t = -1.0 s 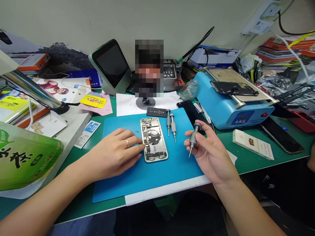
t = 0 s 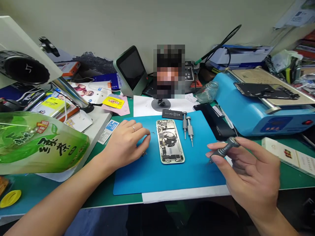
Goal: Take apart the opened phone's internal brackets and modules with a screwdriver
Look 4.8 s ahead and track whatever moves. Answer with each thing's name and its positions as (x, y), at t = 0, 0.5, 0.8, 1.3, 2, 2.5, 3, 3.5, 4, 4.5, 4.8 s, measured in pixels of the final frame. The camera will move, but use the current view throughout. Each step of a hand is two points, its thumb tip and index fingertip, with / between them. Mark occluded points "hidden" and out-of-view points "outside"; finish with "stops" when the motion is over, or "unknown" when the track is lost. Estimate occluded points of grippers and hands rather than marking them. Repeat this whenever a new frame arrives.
gray precision screwdriver: (222, 150) (221, 153) (214, 151) (207, 149) (207, 128) (200, 127) (199, 127) (215, 140) (213, 139) (197, 135) hidden
left hand: (149, 134)/(148, 137) (153, 139)/(151, 139) (152, 139)/(151, 139) (153, 141)/(152, 141) (167, 167)/(162, 128) (165, 163)/(161, 129) (164, 162)/(162, 130) (164, 161)/(163, 132) stops
right hand: (213, 154)/(235, 134) (211, 156)/(214, 146) (212, 146)/(212, 127) (204, 145)/(219, 145) (203, 129)/(200, 115) (186, 128)/(193, 128) (193, 128)/(195, 128) (208, 146)/(225, 124) (208, 145)/(217, 132) (189, 134)/(183, 125) (191, 131)/(181, 123)

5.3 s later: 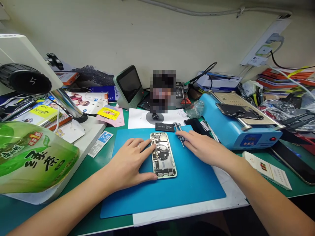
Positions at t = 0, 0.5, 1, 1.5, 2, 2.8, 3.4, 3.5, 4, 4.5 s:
gray precision screwdriver: hidden hidden (197, 135) (197, 152) (191, 154) (174, 156) (170, 159) stops
right hand: (184, 139)/(175, 133) (186, 136)/(180, 128) (188, 133)/(186, 134) (195, 148)/(191, 154) (189, 153)/(186, 143) (170, 163)/(175, 146) (166, 167)/(170, 150) (166, 167)/(170, 149) (167, 165)/(169, 150) (164, 168)/(166, 157)

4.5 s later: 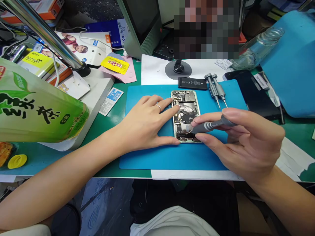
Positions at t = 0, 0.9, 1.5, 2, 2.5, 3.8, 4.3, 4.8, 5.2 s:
gray precision screwdriver: (212, 125) (206, 127) (207, 125) (207, 124) (207, 128) (216, 124) (246, 122) (285, 118) (308, 115)
left hand: (179, 142)/(179, 107) (179, 141)/(179, 107) (177, 141)/(178, 107) (178, 141)/(178, 108) (177, 141)/(178, 107) (183, 137)/(180, 119) (187, 135)/(182, 131) (188, 135)/(184, 134) (206, 138)/(198, 139)
right hand: (196, 134)/(212, 118) (200, 135)/(225, 118) (199, 134)/(225, 111) (195, 134)/(222, 114) (195, 138)/(233, 116) (197, 131)/(223, 102) unknown

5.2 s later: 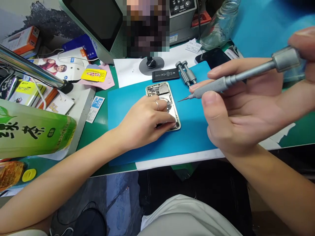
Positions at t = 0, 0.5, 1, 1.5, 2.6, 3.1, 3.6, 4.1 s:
gray precision screwdriver: (231, 80) (214, 91) (200, 100) (189, 107) (189, 107) (188, 109) (189, 106) (187, 108)
left hand: (176, 122)/(172, 125) (175, 124)/(174, 124) (176, 133)/(170, 118) (178, 127)/(165, 122) (182, 130)/(168, 126) (181, 127)/(167, 126) (178, 125)/(165, 126) (177, 126)/(165, 126)

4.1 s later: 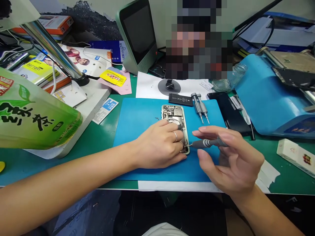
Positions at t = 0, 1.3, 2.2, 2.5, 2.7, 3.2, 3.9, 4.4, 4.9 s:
gray precision screwdriver: (208, 143) (210, 144) (210, 147) (209, 148) (210, 148) (208, 153) (206, 152) stops
right hand: (199, 150)/(220, 132) (197, 148)/(224, 127) (199, 150)/(220, 131) (198, 150)/(218, 132) (199, 149)/(220, 131) (198, 153)/(213, 145) (199, 150)/(223, 145) unknown

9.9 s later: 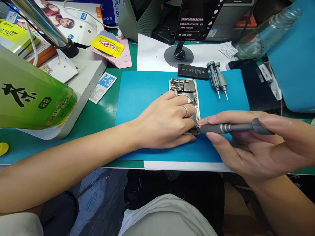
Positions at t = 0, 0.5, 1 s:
gray precision screwdriver: (227, 128) (228, 126) (222, 131)
right hand: (210, 135)/(208, 119) (209, 129)/(221, 116) (216, 134)/(232, 128)

